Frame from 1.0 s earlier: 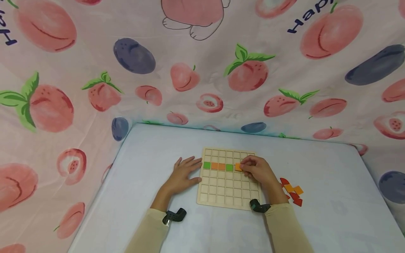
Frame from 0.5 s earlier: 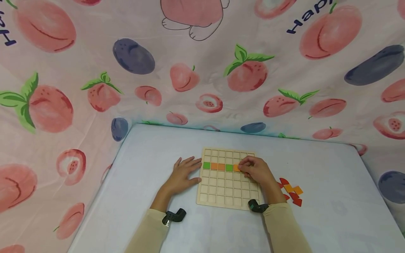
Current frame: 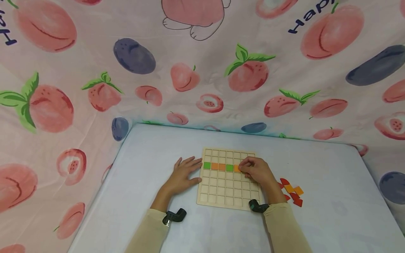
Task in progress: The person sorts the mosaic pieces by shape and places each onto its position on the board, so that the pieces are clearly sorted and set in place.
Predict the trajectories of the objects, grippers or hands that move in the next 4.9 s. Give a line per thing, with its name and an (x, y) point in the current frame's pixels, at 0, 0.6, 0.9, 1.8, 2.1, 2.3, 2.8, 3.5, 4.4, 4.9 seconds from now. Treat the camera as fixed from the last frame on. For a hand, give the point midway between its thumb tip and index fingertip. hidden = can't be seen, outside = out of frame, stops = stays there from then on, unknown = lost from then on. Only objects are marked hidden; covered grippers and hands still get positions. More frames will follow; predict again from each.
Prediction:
right hand: (240, 167) (240, 167) (240, 167) (240, 167) (246, 166) (256, 165) (282, 173) (289, 185) stops

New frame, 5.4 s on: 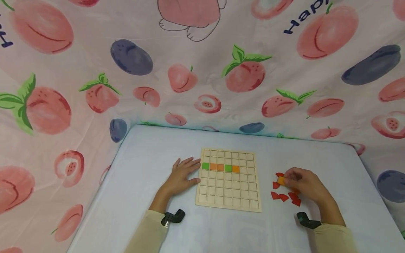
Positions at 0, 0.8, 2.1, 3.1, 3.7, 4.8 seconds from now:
orange square tile: (282, 181) (261, 172) (244, 168) stops
right hand: (282, 179) (262, 170) (246, 165) (245, 167) (245, 170) (259, 169)

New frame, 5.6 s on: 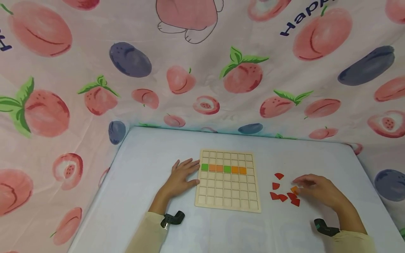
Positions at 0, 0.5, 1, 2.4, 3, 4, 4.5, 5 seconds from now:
orange square tile: (295, 190) (296, 191) (295, 189) (254, 171) (250, 171) stops
right hand: (293, 185) (295, 191) (294, 189) (254, 172) (250, 171) stops

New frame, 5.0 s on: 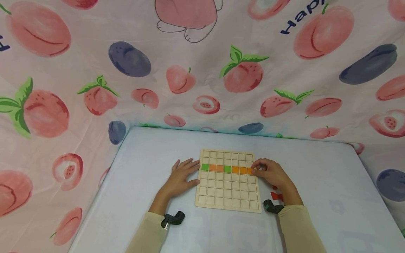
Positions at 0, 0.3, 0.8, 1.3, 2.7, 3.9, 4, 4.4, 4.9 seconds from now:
red quarter-circle tile: (279, 176) (279, 176) (279, 176) (279, 176) (277, 175) (232, 170) (228, 170) (214, 171) (205, 173)
right hand: (252, 169) (253, 169) (261, 167) (276, 169) (276, 176) (234, 167) (230, 168) (216, 168) (207, 169)

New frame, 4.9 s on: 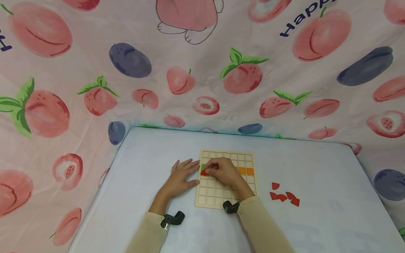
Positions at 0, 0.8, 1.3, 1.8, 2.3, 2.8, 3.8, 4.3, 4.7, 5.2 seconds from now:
right hand: (206, 170) (206, 172) (206, 174) (207, 174) (216, 171) (238, 169) (272, 184) (273, 185) (273, 184) (269, 181)

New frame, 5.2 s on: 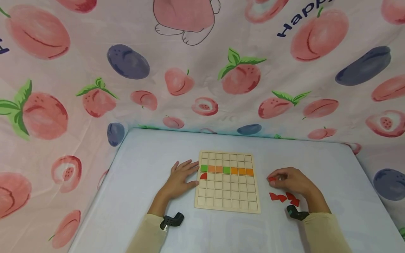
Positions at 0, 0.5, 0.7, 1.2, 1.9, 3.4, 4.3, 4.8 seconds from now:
red quarter-circle tile: (271, 179) (266, 173) (260, 173) (241, 172) (221, 173) (212, 176) stops
right hand: (269, 181) (263, 174) (258, 175) (242, 172) (225, 171) (215, 173) (215, 175) (214, 176)

